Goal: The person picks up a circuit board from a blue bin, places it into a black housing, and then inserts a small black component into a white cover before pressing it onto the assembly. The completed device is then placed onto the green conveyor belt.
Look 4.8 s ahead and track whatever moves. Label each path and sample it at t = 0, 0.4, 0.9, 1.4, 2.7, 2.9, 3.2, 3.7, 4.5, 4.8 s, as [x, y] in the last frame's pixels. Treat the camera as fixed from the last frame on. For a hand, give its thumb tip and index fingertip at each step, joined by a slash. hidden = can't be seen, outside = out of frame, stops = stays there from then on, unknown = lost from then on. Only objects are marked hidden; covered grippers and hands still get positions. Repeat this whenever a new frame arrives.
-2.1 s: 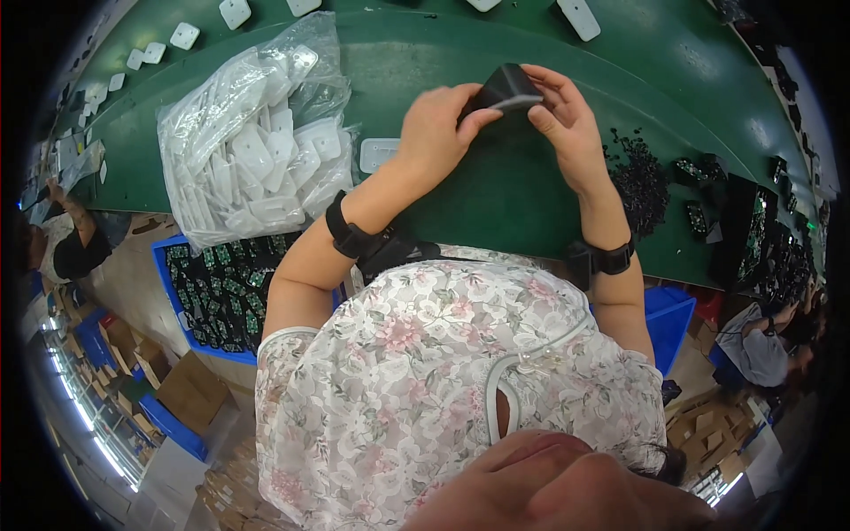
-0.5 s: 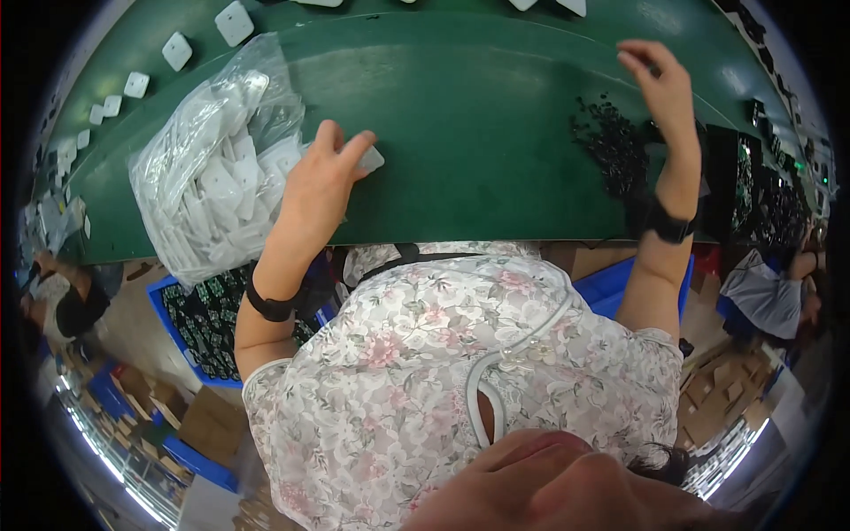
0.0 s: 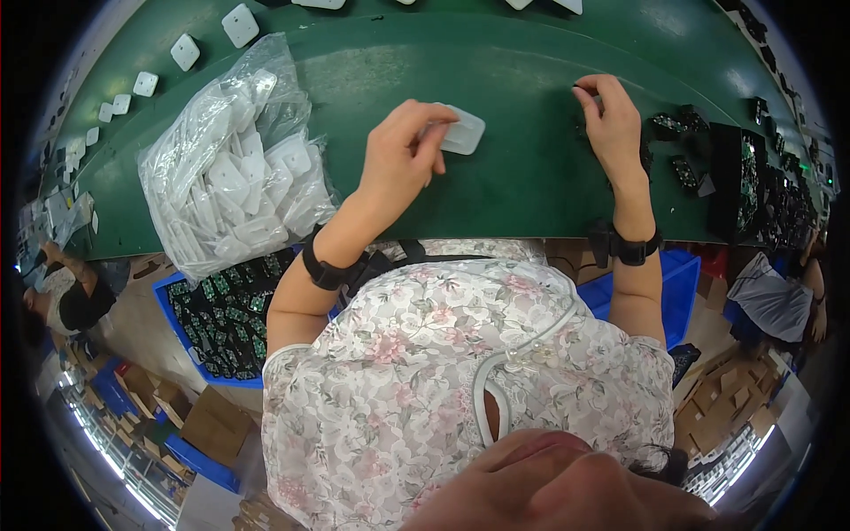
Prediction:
white plastic cover: [456, 129] [477, 123] [469, 110] [469, 111] [402, 104] [417, 97] [454, 110] hidden hidden [543, 43]
small black component: [575, 86] [479, 115] [470, 107] [465, 118] [406, 98] [426, 102] [457, 109] hidden hidden hidden
black housing with circuit board: [667, 126] [667, 126] [667, 126] [667, 126] [668, 91] [554, 82] [533, 88] [434, 115] [455, 93] [522, 37]
left hand: [442, 128]/[455, 116] [469, 122]/[475, 112] [451, 119]/[456, 99] [456, 123]/[452, 119] [414, 106]/[386, 75] [420, 120]/[411, 83] [433, 127]/[441, 93] [403, 133]/[432, 97] [454, 117]/[443, 81] [497, 114]/[486, 82]
right hand: [577, 91]/[582, 87] [488, 120]/[485, 107] [486, 114]/[493, 109] [471, 125]/[479, 127] [652, 98]/[675, 81] [546, 96]/[546, 63] [543, 103]/[531, 72] [469, 125]/[451, 97] [478, 93]/[480, 47] [540, 45]/[549, 8]

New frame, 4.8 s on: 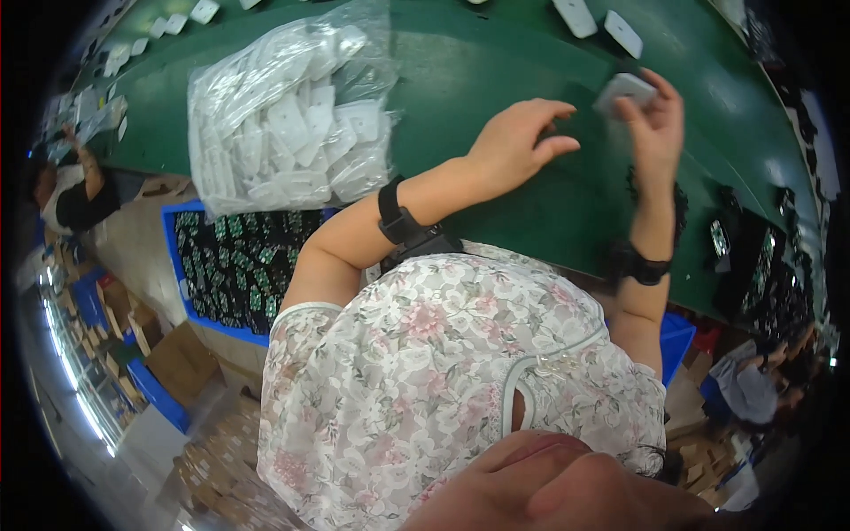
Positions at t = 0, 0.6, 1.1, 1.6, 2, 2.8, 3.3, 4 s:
white plastic cover: [626, 94] [677, 78] [671, 72] stops
black housing with circuit board: [616, 85] [665, 78] hidden hidden hidden hidden hidden hidden
white plastic cover: hidden hidden hidden [497, 141] [477, 136] [544, 136] [542, 127] [546, 148]
left hand: [570, 143]/[568, 111] [345, 70]/[358, 40] [336, 74]/[335, 47] [478, 142]/[509, 119] [474, 140]/[480, 111] [531, 140]/[542, 130] [527, 139]/[528, 132] [531, 153]/[529, 153]
right hand: [624, 95]/[641, 65] [682, 78]/[679, 68] [693, 140]/[694, 129] [678, 161]/[682, 153] [670, 151]/[674, 145] [553, 137]/[557, 131] [545, 140]/[551, 141] [541, 155]/[558, 145]

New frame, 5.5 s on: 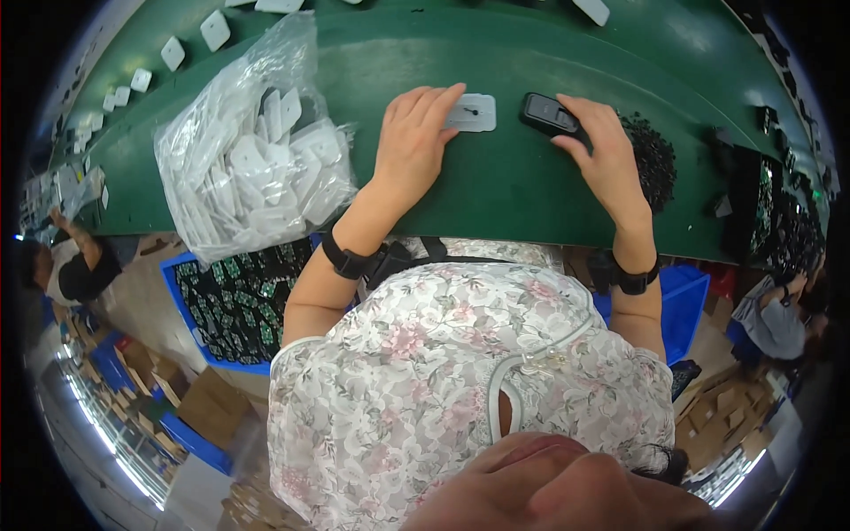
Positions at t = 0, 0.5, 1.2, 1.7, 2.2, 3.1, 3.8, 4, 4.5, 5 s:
white plastic cover: [469, 112] [476, 111] [487, 109] [643, 39] [631, 28] [609, 17] stops
black housing with circuit board: [549, 114] [461, 115] [482, 91] [631, 33] hidden hidden hidden hidden hidden hidden
white plastic cover: hidden hidden hidden hidden hidden [487, 136] [495, 136] [511, 128] [493, 120] [497, 108]
small black component: hidden hidden hidden hidden hidden hidden hidden [561, 110] [499, 118] [491, 116]
left hand: [448, 128]/[462, 86] [421, 135]/[453, 99] [471, 123]/[457, 89] [425, 114]/[419, 101] [289, 122]/[277, 103] [467, 130]/[483, 119] [477, 130]/[493, 122] [495, 129]/[511, 112] [484, 122]/[491, 114] [485, 124]/[487, 112]
right hand: [562, 137]/[565, 99] [494, 129]/[475, 96] [504, 107]/[499, 64] [656, 36]/[650, 23] [634, 23]/[629, 17] [616, 111]/[622, 101] [621, 115]/[627, 110] [568, 117]/[562, 101] [508, 124]/[510, 111] [505, 123]/[512, 120]

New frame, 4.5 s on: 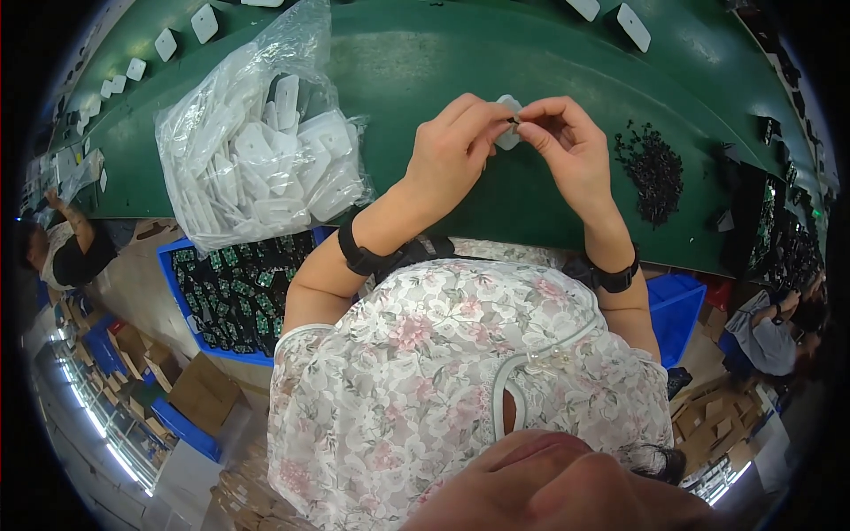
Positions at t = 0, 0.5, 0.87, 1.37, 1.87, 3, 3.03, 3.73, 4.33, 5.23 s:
white plastic cover: [507, 122] [512, 110] [507, 113] [518, 142] [440, 103] [473, 132] [473, 132] [585, 80] [665, 53] [660, 48]
small black component: [513, 119] [504, 117] [481, 110] [454, 103] [429, 98] hidden hidden hidden hidden hidden
black housing with circuit board: [726, 159] [726, 159] [726, 159] [726, 159] hidden [483, 117] [480, 117] [491, 122] [664, 38] hidden
left hand: [498, 123]/[505, 116] [498, 125]/[500, 112] [492, 125]/[494, 120] [497, 145]/[505, 145] [423, 70]/[425, 67] [437, 126]/[460, 90] [436, 127]/[462, 94] [454, 148]/[474, 107] [458, 121]/[451, 102] [260, 121]/[261, 91]
right hand: [522, 127]/[524, 113] [519, 125]/[526, 123] [513, 134]/[521, 126] [512, 150]/[533, 146] [726, 154]/[721, 120] [510, 130]/[497, 99] [508, 131]/[495, 100] [511, 135]/[495, 99] [668, 57]/[674, 42] [660, 121]/[661, 108]

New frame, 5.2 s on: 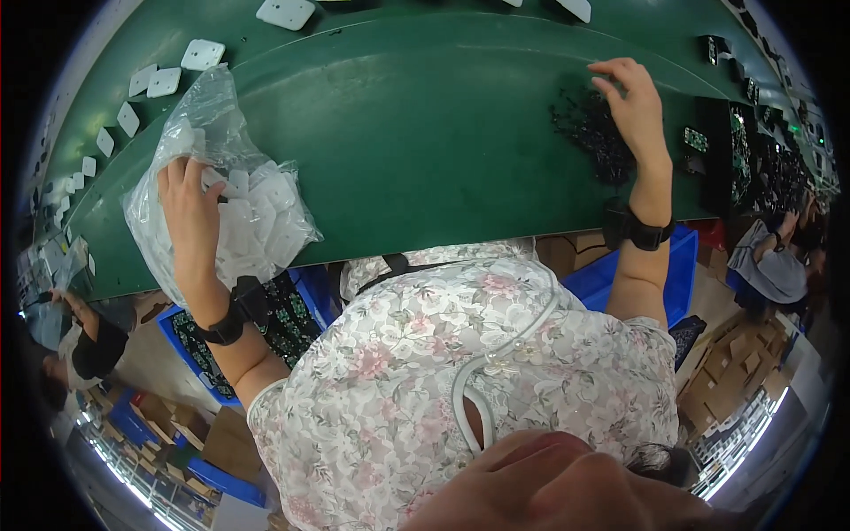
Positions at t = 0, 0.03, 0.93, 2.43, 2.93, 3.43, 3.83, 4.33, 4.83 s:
white plastic cover: hidden hidden [440, 141] [440, 136] [404, 130] [366, 125] [385, 121] [394, 137] [423, 118]
small black component: hidden hidden [444, 127] hidden [394, 128] [362, 118] [387, 117] hidden hidden
black housing with circuit board: [695, 139] [695, 139] [695, 139] [695, 139] [695, 139] [685, 110] [483, 142] [410, 140] [372, 143]
left hand: [211, 185]/[204, 158] [212, 185]/[203, 162] [438, 133]/[441, 118] [423, 147]/[430, 146] [371, 121]/[374, 106] [375, 130]/[339, 97] [373, 141]/[363, 100] [364, 153]/[366, 109] [361, 166]/[381, 128]
right hand: [597, 80]/[596, 66] [596, 82]/[595, 69] [461, 124]/[459, 120] [442, 149]/[453, 126] [578, 113]/[585, 86] [665, 111]/[679, 96] [474, 152]/[491, 123] [454, 142]/[437, 110] [422, 147]/[398, 124]

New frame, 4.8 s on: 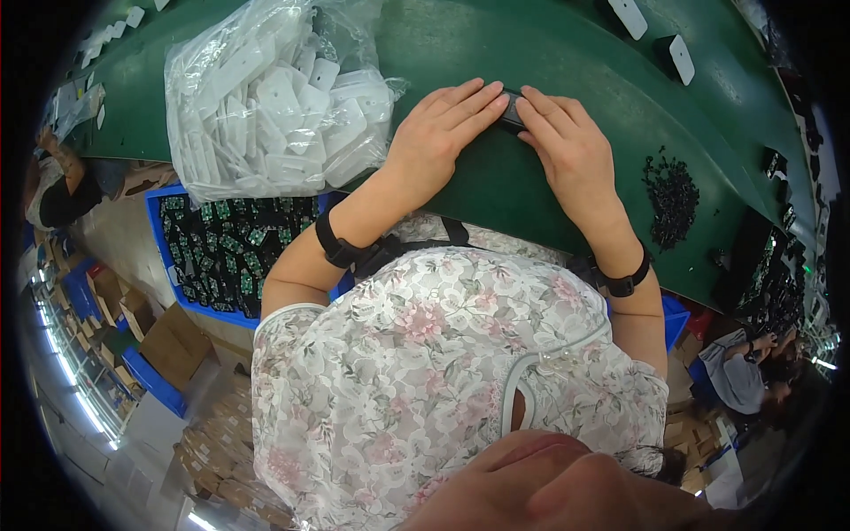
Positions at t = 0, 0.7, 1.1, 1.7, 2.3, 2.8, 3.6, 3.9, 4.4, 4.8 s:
white plastic cover: [550, 111] [613, 114] [714, 102] [706, 77] stops
black housing with circuit board: [513, 109] [621, 97] [704, 88] hidden hidden [697, 75] stops
white plastic cover: hidden hidden hidden hidden hidden hidden [571, 122] [563, 113] [556, 112] [556, 111]
small black component: hidden hidden hidden hidden hidden [653, 139] [611, 126] [568, 117] [552, 116] [551, 117]
left hand: [463, 122]/[503, 96] [566, 122]/[562, 103] [455, 128]/[455, 113] [330, 81]/[303, 67] [305, 61]/[288, 59] [302, 37]/[303, 25] [566, 130]/[570, 118] [560, 123]/[562, 114] [537, 119]/[543, 109] [541, 119]/[540, 119]
right hand: [529, 134]/[523, 102] [609, 114]/[635, 74] [716, 95]/[718, 77] [726, 95]/[727, 82] [643, 148]/[650, 145] [663, 155]/[665, 146] [624, 112]/[630, 102] [576, 114]/[580, 103] [564, 127]/[570, 128] [552, 126]/[559, 130]

